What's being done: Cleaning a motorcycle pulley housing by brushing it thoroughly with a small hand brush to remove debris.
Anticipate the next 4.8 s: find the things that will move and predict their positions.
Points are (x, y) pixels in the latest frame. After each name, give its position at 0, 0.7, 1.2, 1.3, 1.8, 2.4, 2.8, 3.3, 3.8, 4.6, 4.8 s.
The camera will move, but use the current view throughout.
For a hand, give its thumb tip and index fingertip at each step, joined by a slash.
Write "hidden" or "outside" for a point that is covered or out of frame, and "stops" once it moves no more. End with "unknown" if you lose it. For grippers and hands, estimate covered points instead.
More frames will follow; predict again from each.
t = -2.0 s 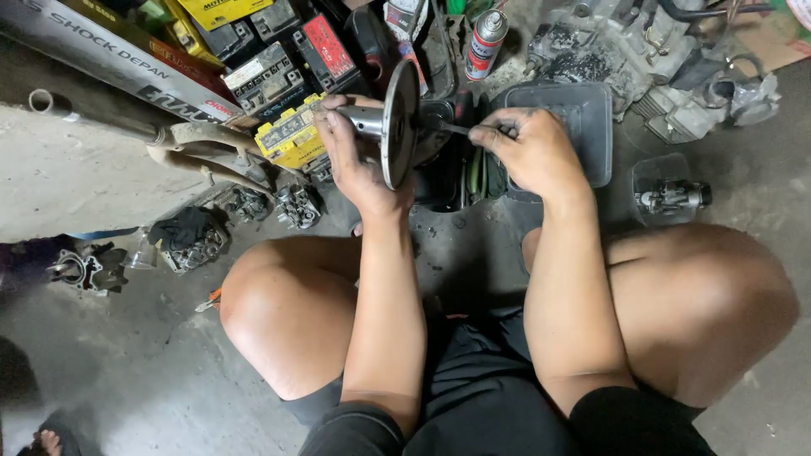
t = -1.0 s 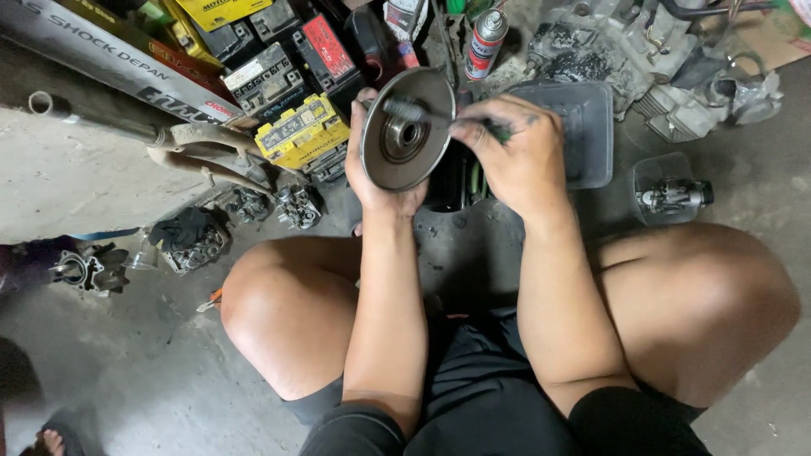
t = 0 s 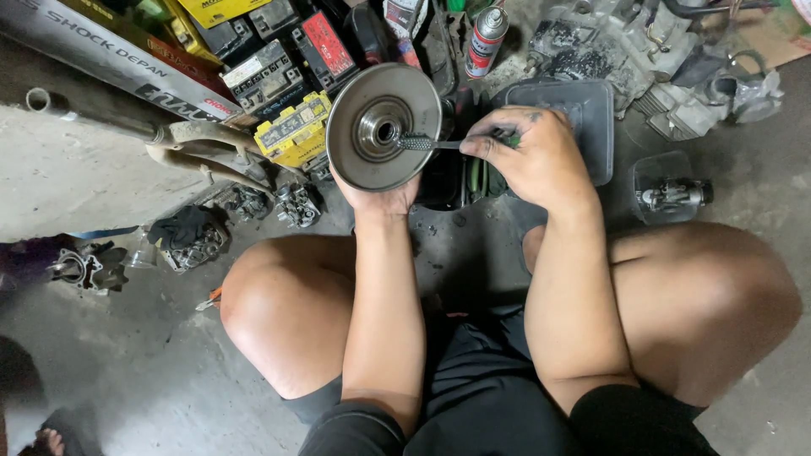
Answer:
metal pulley half with hollow shaft: (384, 128) (391, 129) (396, 132) (395, 132) (396, 132) (409, 138) (397, 138) (395, 131) (393, 128) (395, 129) (402, 129)
dark toothbrush with green grip: (459, 144) (455, 160) (457, 151) (461, 149) (469, 127) (455, 139) (472, 140) (459, 162) (461, 171) (438, 184) (432, 169)
left hand: (331, 105)/(351, 97) (328, 110)/(352, 100) (326, 106)/(362, 93) (323, 110)/(355, 92) (330, 111)/(350, 96) (349, 111)/(367, 98) (329, 112)/(347, 99) (327, 118)/(343, 99) (314, 120)/(329, 107) (326, 117)/(348, 103) (332, 115)/(351, 101)
right hand: (461, 141)/(471, 138) (467, 158)/(475, 158) (462, 151)/(468, 149) (470, 149)/(478, 147) (476, 132)/(484, 129) (459, 140)/(462, 136) (475, 146)/(471, 135) (466, 165)/(469, 159) (459, 169)/(465, 171) (443, 181)/(448, 184) (433, 167)/(439, 169)

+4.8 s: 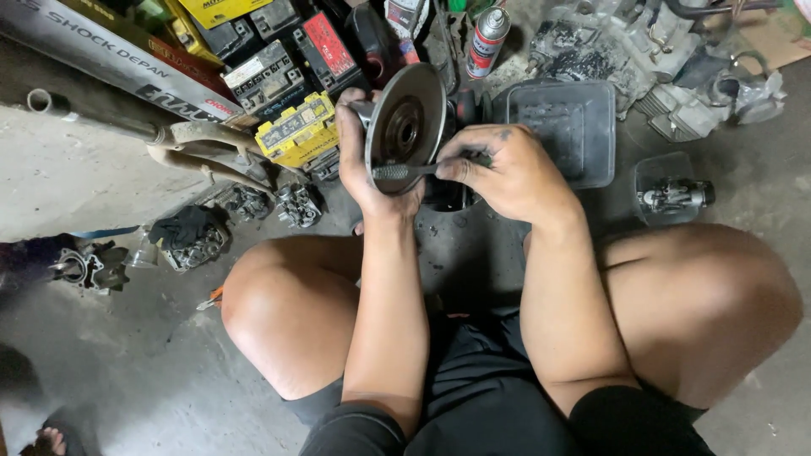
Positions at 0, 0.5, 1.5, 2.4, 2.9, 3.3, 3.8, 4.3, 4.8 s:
metal pulley half with hollow shaft: (404, 128) (403, 122) (408, 121) (463, 86) (417, 117) (357, 123) stops
dark toothbrush with green grip: (433, 168) (520, 107) (495, 74) (541, 90) (501, 100) (498, 80) (463, 111) (473, 110) (477, 107)
left hand: (334, 114)/(353, 100) (338, 108)/(352, 96) (348, 106)/(373, 80) (375, 100)/(386, 66) (321, 96)/(394, 50) (288, 135)/(328, 67) (280, 141)/(310, 74) (286, 141)/(318, 74) (290, 138)/(324, 70)
right hand: (434, 166)/(440, 168) (494, 106)/(499, 100) (508, 89)/(484, 110) (511, 94)/(509, 95) (470, 115)/(478, 134) (472, 126)/(484, 112) (440, 142)/(457, 138) (447, 131)/(451, 119) (449, 123)/(462, 116)

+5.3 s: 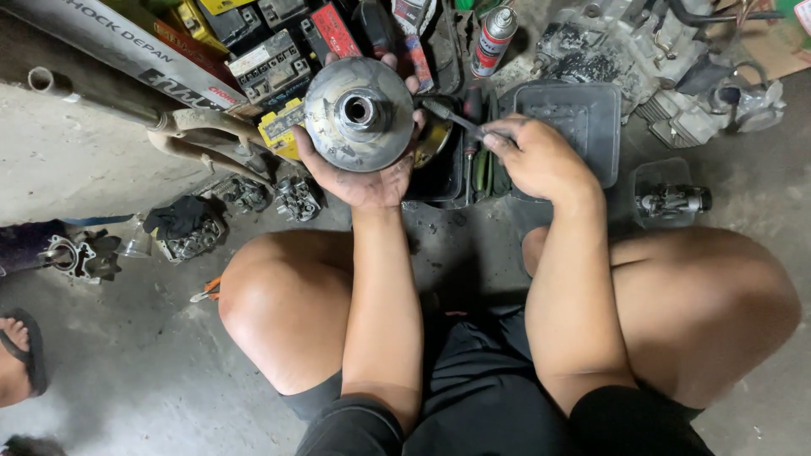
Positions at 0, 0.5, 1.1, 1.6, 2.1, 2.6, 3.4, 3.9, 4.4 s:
metal pulley half with hollow shaft: (359, 114) (363, 115) (371, 114) (367, 113) (388, 116) (395, 111) (406, 112) (406, 113) (395, 111)
dark toothbrush with green grip: (474, 128) (452, 178) (458, 176) (492, 157) (482, 114) (444, 156) (454, 157) (469, 160) (471, 146)
left hand: (298, 125)/(334, 56) (299, 123)/(339, 55) (304, 120)/(349, 55) (303, 119)/(351, 55) (319, 112)/(379, 49) (328, 110)/(384, 48) (320, 107)/(391, 61) (331, 111)/(398, 51) (334, 112)/(382, 49)
right hand: (494, 141)/(484, 135) (466, 183)/(465, 174) (488, 159)/(482, 163) (510, 161)/(515, 162) (489, 124)/(492, 113) (459, 160)/(460, 152) (470, 156)/(473, 155) (488, 164)/(487, 158) (491, 153)/(488, 144)

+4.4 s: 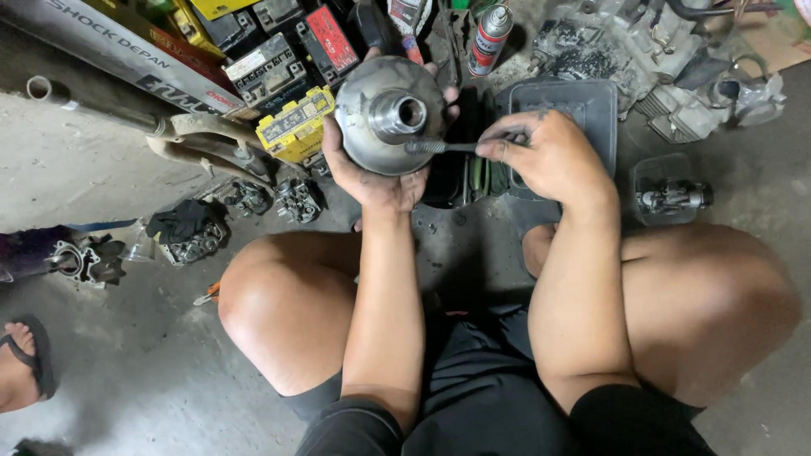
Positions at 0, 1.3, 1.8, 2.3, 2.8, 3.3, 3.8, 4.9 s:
metal pulley half with hollow shaft: (392, 114) (394, 123) (413, 129) (428, 140) (429, 140) (435, 146) (427, 142) (365, 120)
dark toothbrush with green grip: (469, 147) (478, 132) (486, 102) (469, 135) (481, 129) (492, 108) (478, 124) (501, 133)
left hand: (329, 116)/(376, 52) (327, 119)/(386, 55) (349, 107)/(424, 71) (377, 110)/(434, 88) (370, 97)/(444, 91) (388, 107)/(447, 107) (371, 111)/(445, 85) (295, 129)/(333, 62)
right hand: (489, 154)/(486, 145) (492, 142)/(491, 136) (497, 112)/(501, 117) (477, 134)/(482, 136) (499, 131)/(502, 130) (509, 117)/(508, 120) (492, 133)/(498, 128) (519, 143)/(521, 143)

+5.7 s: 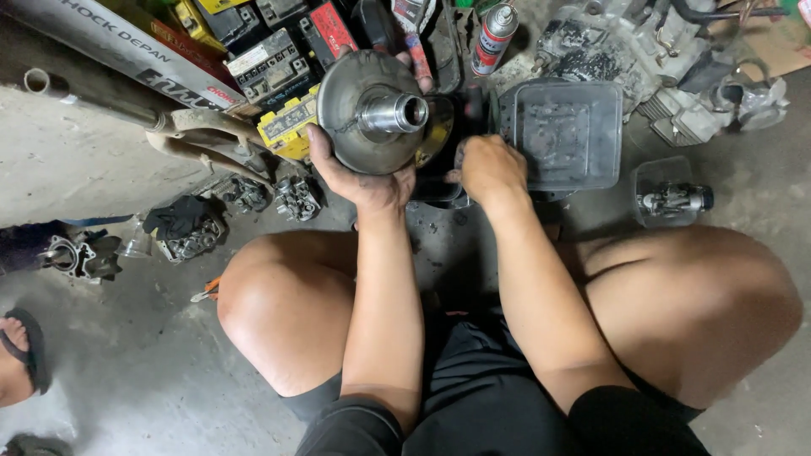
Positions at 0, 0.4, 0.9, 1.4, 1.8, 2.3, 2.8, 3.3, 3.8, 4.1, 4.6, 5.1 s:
metal pulley half with hollow shaft: (373, 113) (366, 112) (392, 112) (405, 119) (423, 126) (422, 125) (422, 127) (417, 129) (417, 129) (411, 125) (396, 119) (404, 114)
dark toothbrush with green grip: (450, 177) (489, 166) (470, 142) (482, 125) (489, 93) (500, 102) (500, 102) (507, 127) (501, 134) (501, 126) (485, 159) (469, 160)
left hand: (304, 128)/(340, 70) (302, 126)/(336, 53) (320, 113)/(373, 45) (339, 108)/(409, 49) (361, 109)/(421, 81) (355, 86)/(434, 77) (349, 98)/(434, 85) (342, 94)/(433, 81) (341, 98)/(432, 81) (336, 94)/(419, 78) (329, 105)/(398, 51) (336, 108)/(396, 48)
right hand: (466, 166)/(466, 167) (505, 171)/(513, 167) (481, 150)/(482, 142) (496, 138)/(502, 126) (510, 112)/(513, 106) (514, 114)/(516, 116) (516, 114)/(518, 118) (523, 135)/(523, 126) (513, 139)/(518, 131) (512, 134)/(518, 125) (492, 161)/(499, 151) (484, 165)/(483, 157)

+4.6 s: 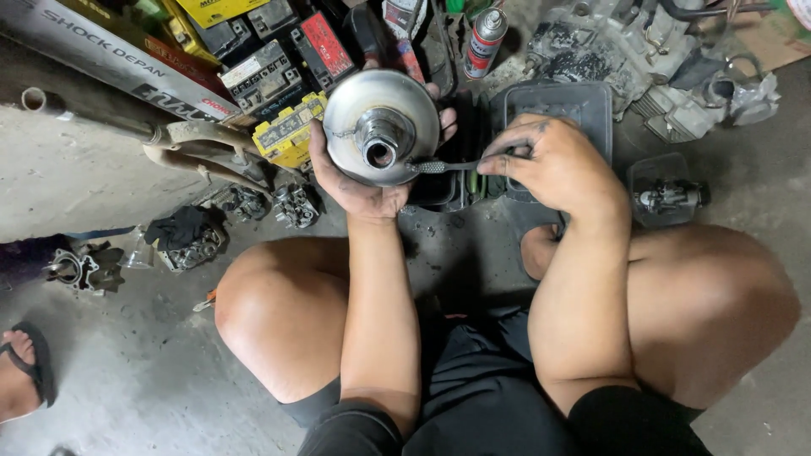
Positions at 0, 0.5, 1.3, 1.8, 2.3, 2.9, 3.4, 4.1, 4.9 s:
metal pulley half with hollow shaft: (381, 129) (389, 124) (387, 121) (397, 119) (396, 118) (386, 121) (375, 120) (381, 122) (360, 120)
dark toothbrush with green grip: (471, 165) (456, 166) (478, 130) (449, 148) (422, 157) (455, 167) (471, 122) (475, 114) (455, 177)
left hand: (315, 118)/(380, 63) (321, 122)/(378, 60) (322, 125)/(368, 59) (337, 123)/(378, 60) (338, 122)/(373, 60) (323, 132)/(364, 62) (301, 134)/(344, 84) (299, 120)/(347, 83) (292, 120)/(330, 76)
right hand: (478, 167)/(486, 157) (471, 171)/(470, 163) (494, 141)/(497, 132) (463, 153)/(472, 146) (439, 166)/(445, 158) (467, 172)/(472, 165) (480, 133)/(487, 132) (478, 123)/(486, 123) (464, 179)/(471, 173)

